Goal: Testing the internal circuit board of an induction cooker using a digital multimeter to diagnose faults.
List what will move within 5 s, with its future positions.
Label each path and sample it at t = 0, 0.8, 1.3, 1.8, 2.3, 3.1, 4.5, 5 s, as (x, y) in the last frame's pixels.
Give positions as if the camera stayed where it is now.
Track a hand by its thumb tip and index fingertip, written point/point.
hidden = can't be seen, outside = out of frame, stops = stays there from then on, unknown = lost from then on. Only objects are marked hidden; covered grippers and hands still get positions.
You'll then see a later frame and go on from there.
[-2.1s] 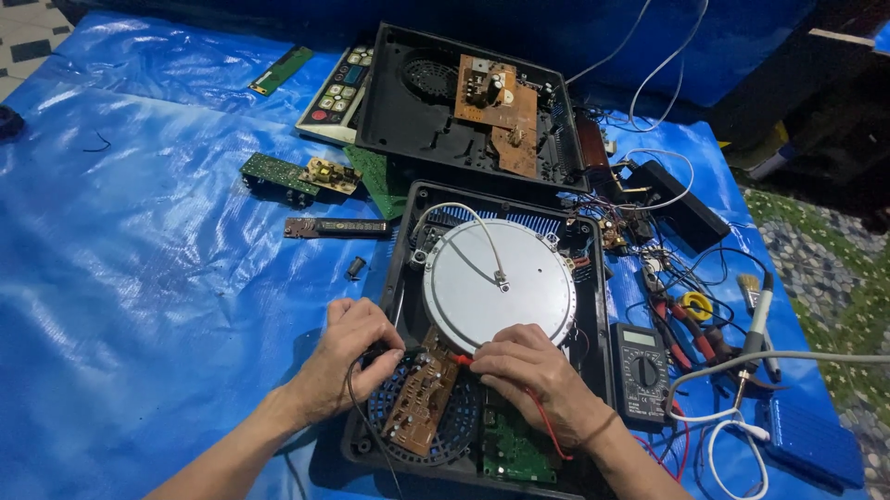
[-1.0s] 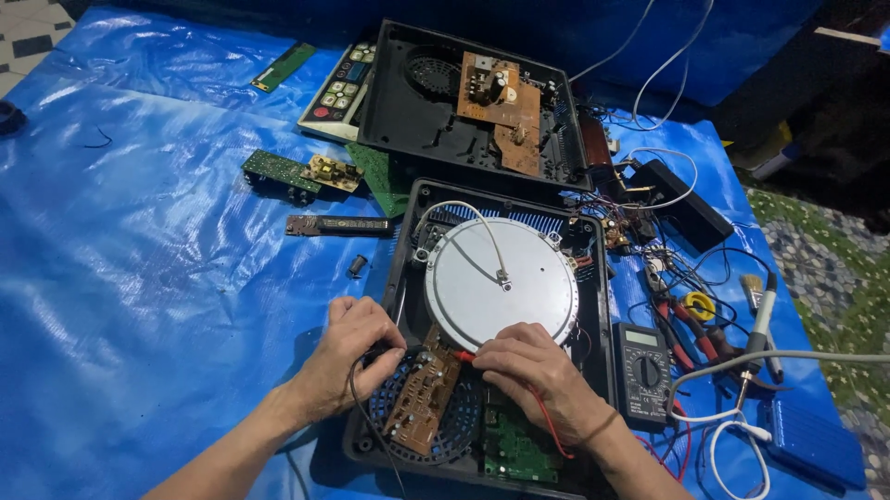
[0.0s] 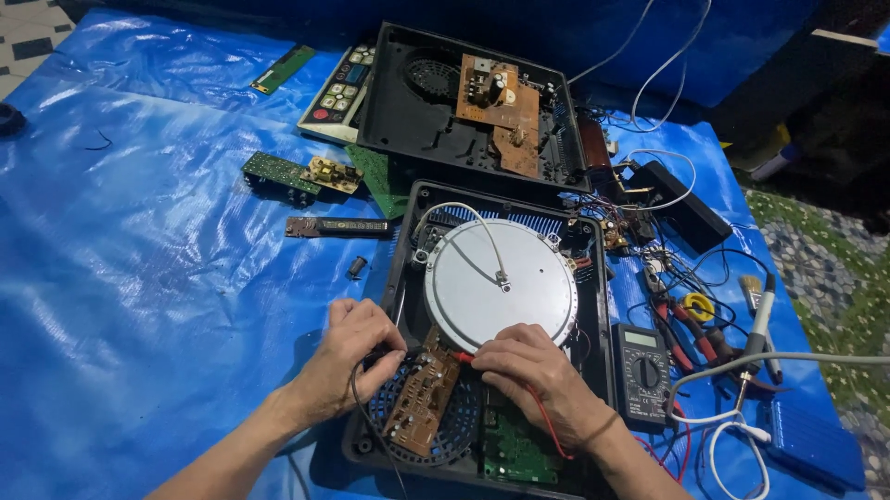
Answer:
black multimeter probe: (378, 351) (381, 352) (380, 353) (386, 351) (381, 350) (384, 360) (391, 347) (399, 353)
left hand: (402, 354)/(396, 360) (402, 356)/(398, 360) (402, 355)/(396, 361) (411, 359)/(407, 355) (405, 355)/(400, 357) (402, 355)/(399, 364) (420, 358)/(415, 351) (427, 367)/(424, 356)

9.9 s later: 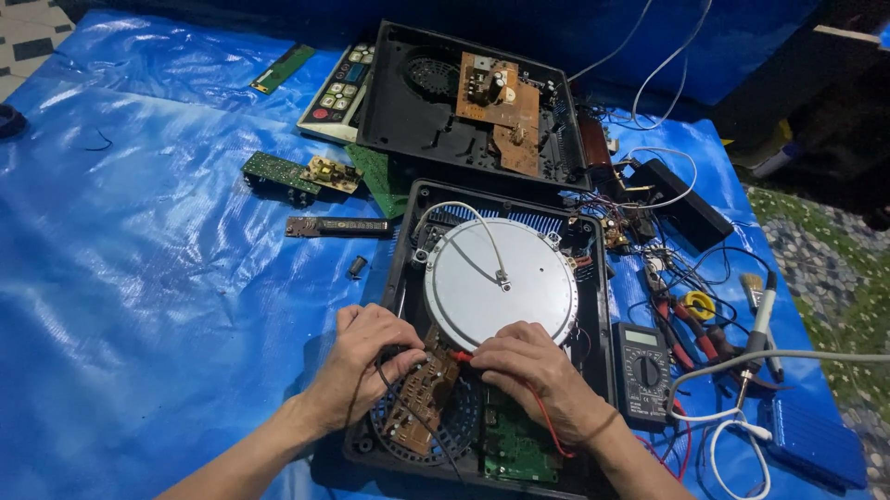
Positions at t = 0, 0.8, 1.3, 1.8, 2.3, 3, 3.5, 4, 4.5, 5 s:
red multimeter probe: (466, 357) (485, 344) (589, 261) (581, 260) (572, 288) (464, 365) (466, 362) (467, 363) (470, 370) (536, 356)
black multimeter probe: (394, 350) (387, 343) (385, 344) (384, 345) (389, 342) (386, 344) (387, 346) (389, 347) (445, 374) (453, 392)
left hand: (425, 359)/(423, 354) (416, 347)/(417, 345) (418, 346)/(417, 346) (416, 347)/(417, 347) (420, 347)/(417, 338) (418, 350)/(415, 353) (419, 352)/(418, 351) (422, 355)/(418, 353) (440, 364)/(442, 366) (453, 389)/(464, 378)
right hand: (482, 378)/(471, 363) (508, 359)/(495, 347) (607, 274)/(596, 263) (595, 280)/(585, 260) (591, 301)/(585, 297) (482, 384)/(470, 368) (485, 381)/(471, 367) (486, 379)/(474, 370) (470, 389)/(461, 348) (574, 356)/(560, 350)

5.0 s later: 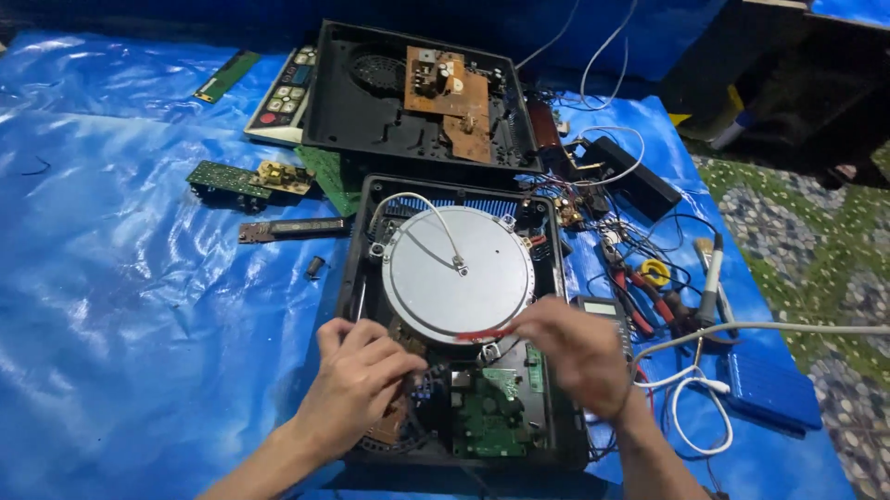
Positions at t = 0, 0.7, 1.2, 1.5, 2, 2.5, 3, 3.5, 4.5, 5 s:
red multimeter probe: (487, 335) (478, 362) (453, 350) (442, 350) (438, 349) stops
black multimeter probe: (413, 381) (390, 371) (374, 364) (364, 360) (358, 359) (357, 357) (355, 359) (354, 359) (366, 390) (359, 391)
left hand: (414, 377)/(423, 365) (391, 412)/(418, 390) (398, 415)/(418, 396) (390, 367)/(390, 356) (384, 364)/(386, 354) (386, 365)/(388, 349) (381, 365)/(382, 351) (382, 366)/(381, 351) (386, 415)/(392, 370) (373, 434)/(388, 368)
right hand: (522, 330)/(509, 327) (504, 362)/(485, 358) (476, 360)/(459, 347) (463, 370)/(451, 353) (460, 367)/(446, 350) stops

